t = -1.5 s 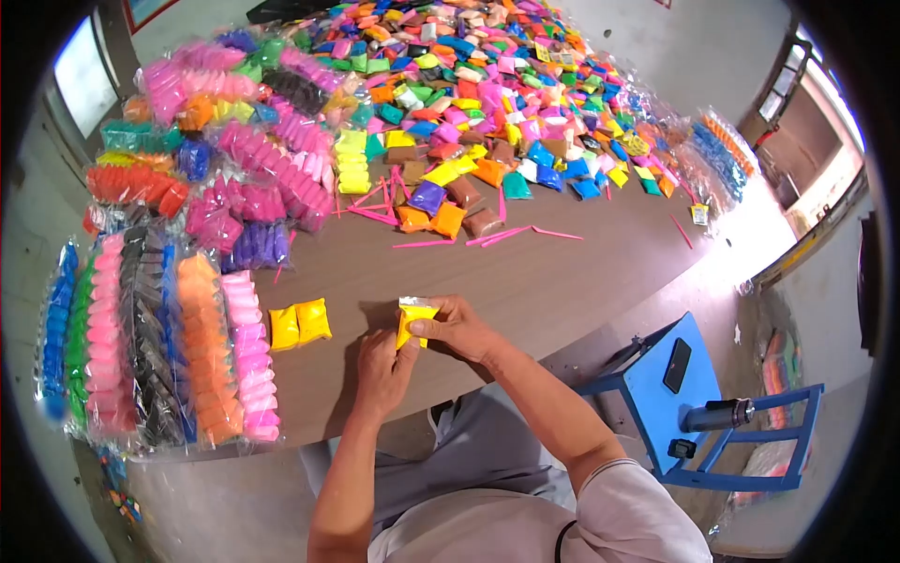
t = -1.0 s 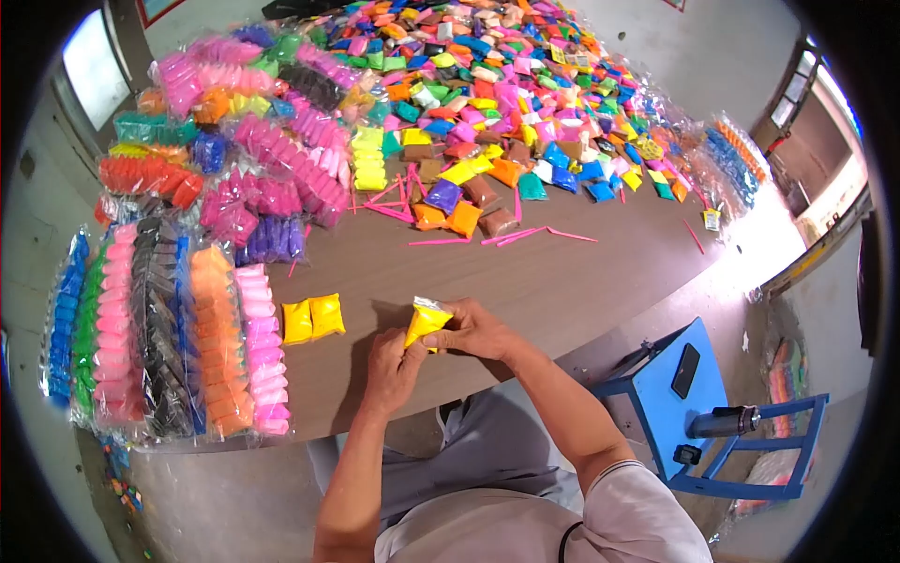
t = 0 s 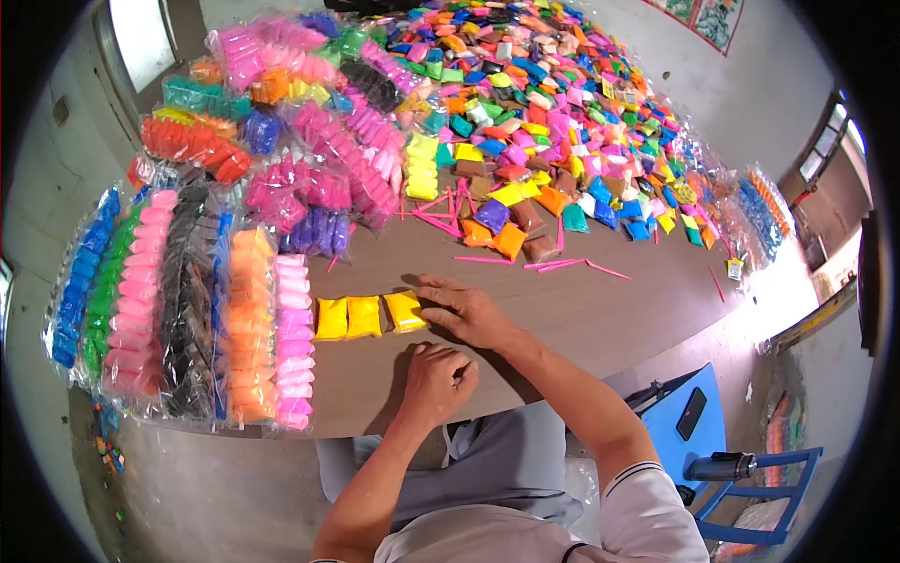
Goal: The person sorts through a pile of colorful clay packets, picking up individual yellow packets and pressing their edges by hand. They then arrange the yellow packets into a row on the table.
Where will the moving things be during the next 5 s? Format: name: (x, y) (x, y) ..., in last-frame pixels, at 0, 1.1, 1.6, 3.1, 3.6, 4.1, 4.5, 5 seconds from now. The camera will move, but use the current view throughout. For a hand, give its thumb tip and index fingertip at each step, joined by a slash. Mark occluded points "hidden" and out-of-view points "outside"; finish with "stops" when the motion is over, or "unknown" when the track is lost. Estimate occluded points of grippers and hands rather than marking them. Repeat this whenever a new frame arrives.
yellow clay packet: hidden hidden hidden (672, 212) (672, 212) (677, 214) (685, 262) (492, 345)
left hand: (472, 367)/(460, 372) (475, 368)/(464, 372) (472, 367)/(459, 374) (498, 360)/(480, 374) (504, 362)/(488, 372) (494, 363)/(480, 373) (487, 365)/(475, 372) (473, 356)/(477, 368)
right hand: (428, 318)/(416, 289) (406, 312)/(402, 301) (448, 275)/(444, 298) (680, 225)/(683, 217) (680, 226)/(681, 217) (686, 227)/(686, 225) (694, 276)/(688, 275) (522, 358)/(523, 350)

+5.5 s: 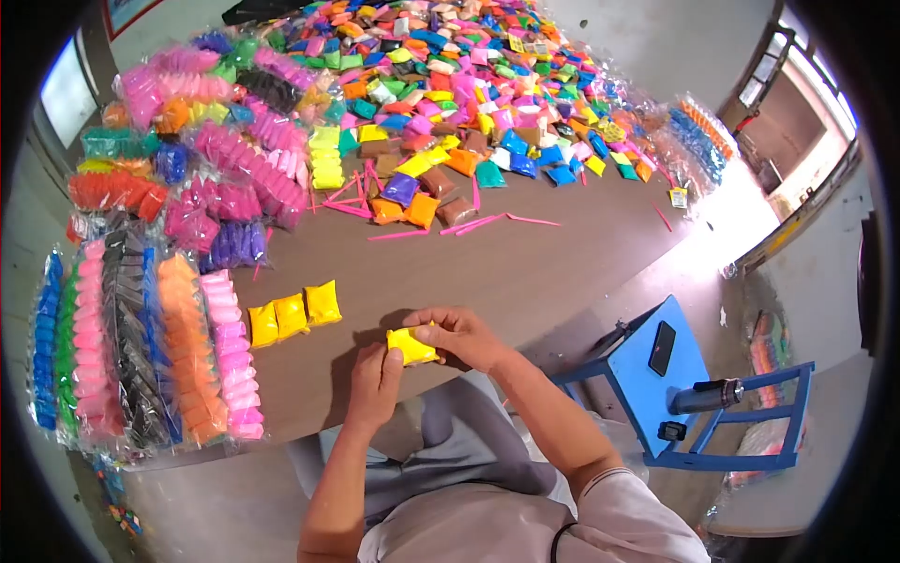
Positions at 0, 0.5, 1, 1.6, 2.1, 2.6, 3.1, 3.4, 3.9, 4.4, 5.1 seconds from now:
left hand: (388, 348)/(401, 351) (391, 350)/(395, 357) (402, 354)/(399, 355) (403, 355)/(398, 357) (399, 352)/(394, 359) (394, 350)/(396, 351) (400, 353)/(393, 358) (397, 352)/(395, 355) (397, 349)/(395, 356) (392, 348)/(392, 354) (407, 362)/(398, 364)
right hand: (424, 320)/(409, 323) (418, 357)/(409, 347) (421, 348)/(416, 342) (418, 354)/(416, 355) (419, 351)/(423, 356) (431, 346)/(425, 347) (428, 348)/(425, 348) (427, 350)/(424, 349) (422, 353)/(423, 356) (416, 352)/(416, 358) (408, 349)/(405, 354)

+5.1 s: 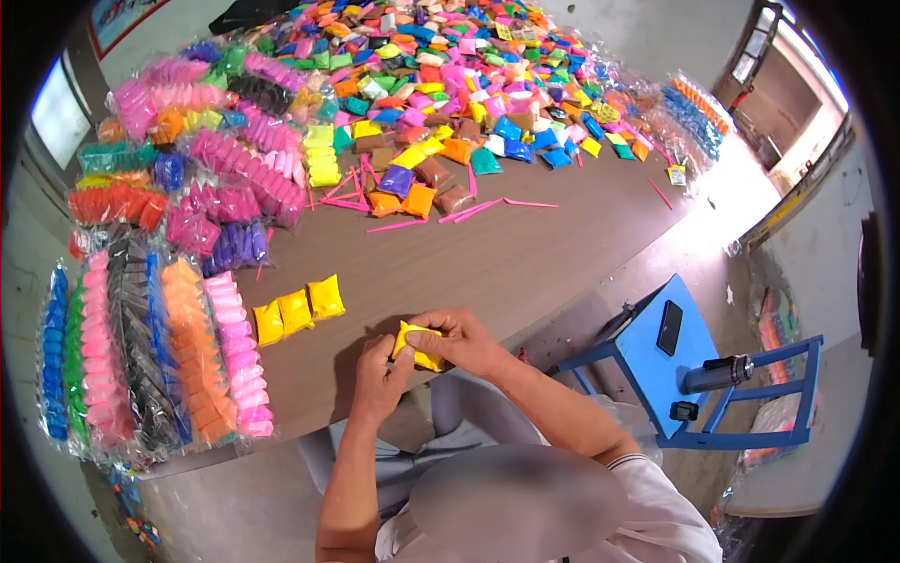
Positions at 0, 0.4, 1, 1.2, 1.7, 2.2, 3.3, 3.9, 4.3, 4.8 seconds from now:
yellow clay packet: (419, 346) (416, 343) (408, 329) (409, 324) (410, 348) (411, 363) (405, 354) (409, 358) stops
left hand: (411, 350)/(402, 353) (404, 347)/(401, 349) (398, 340)/(404, 331) (385, 339)/(397, 341) (406, 344)/(404, 348) (408, 351)/(401, 346) (395, 346)/(390, 347) (399, 345)/(397, 344) (398, 342)/(400, 351) (390, 340)/(394, 348)
right hand: (411, 336)/(409, 342) (423, 331)/(420, 342) (430, 337)/(427, 327) (433, 345)/(430, 324) (416, 342)/(416, 331) (402, 332)/(408, 349) (401, 347)/(401, 365) (407, 344)/(399, 359) (403, 372)/(409, 371) (403, 369)/(414, 368)

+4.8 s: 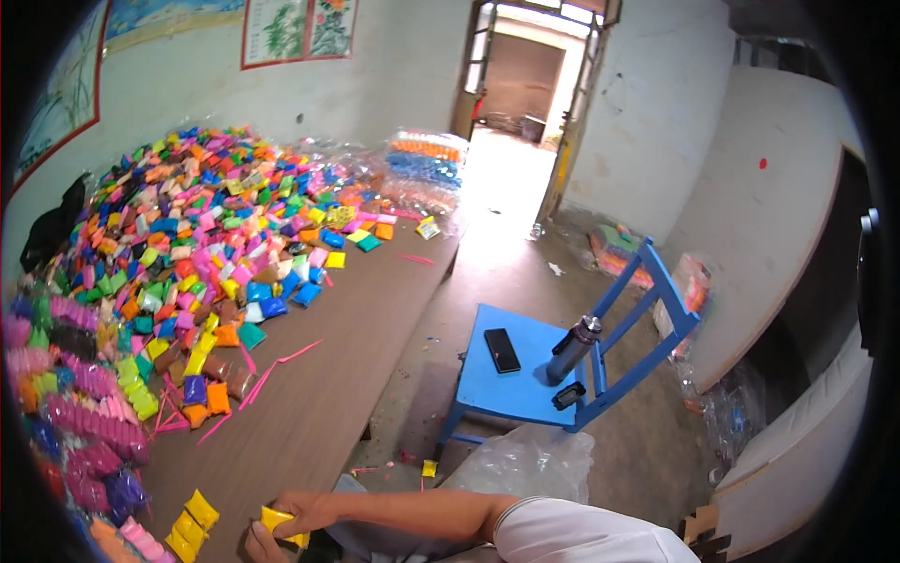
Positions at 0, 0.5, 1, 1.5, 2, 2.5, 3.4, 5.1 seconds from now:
yellow clay packet: (285, 526) (263, 495) (225, 493) (220, 497) (216, 493) stops
left hand: (255, 522)/(268, 524) (250, 524)/(272, 533) (263, 521)/(279, 535) (271, 522)/(280, 533) (275, 522)/(280, 534) (281, 519)/(284, 532) (290, 510)/(284, 517) unknown
right hand: (276, 538)/(287, 532) (255, 495)/(259, 501) (220, 489)/(222, 480) (231, 496)/(222, 484) (223, 500)/(215, 489) (222, 498)/(218, 489) (189, 341)/(186, 317) unknown

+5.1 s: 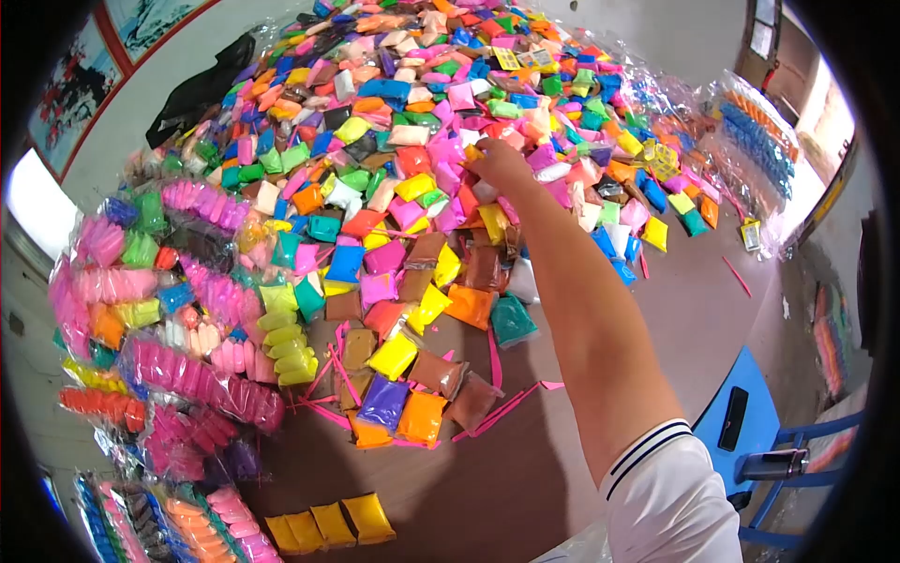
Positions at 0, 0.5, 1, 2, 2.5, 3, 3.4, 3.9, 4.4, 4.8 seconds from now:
crumpled yellow clay packet: hidden (489, 175) (488, 170) (477, 555) outside (460, 562) outside (453, 552) (468, 562) (474, 557)

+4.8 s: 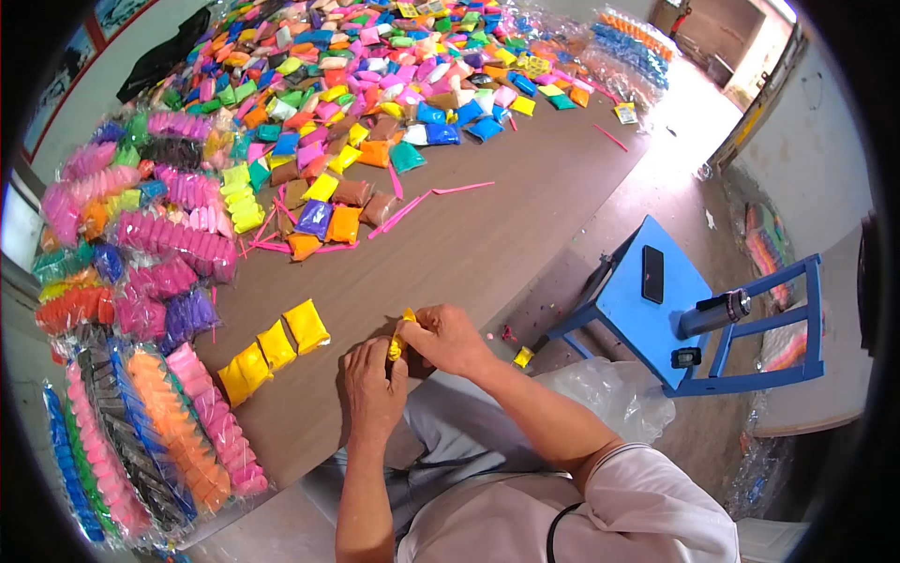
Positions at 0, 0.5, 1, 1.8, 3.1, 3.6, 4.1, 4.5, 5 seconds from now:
crumpled yellow clay packet: (401, 335) (404, 337) (389, 355) (395, 358) stops
left hand: (402, 362)/(388, 342) (388, 360)/(382, 339) (386, 350)/(383, 356) (390, 353)/(386, 363) (391, 356)/(386, 364) unknown
right hand: (404, 324)/(411, 339) (419, 335)/(409, 346) (407, 333)/(401, 341) (401, 341)/(406, 349) (405, 345)/(409, 352) stops

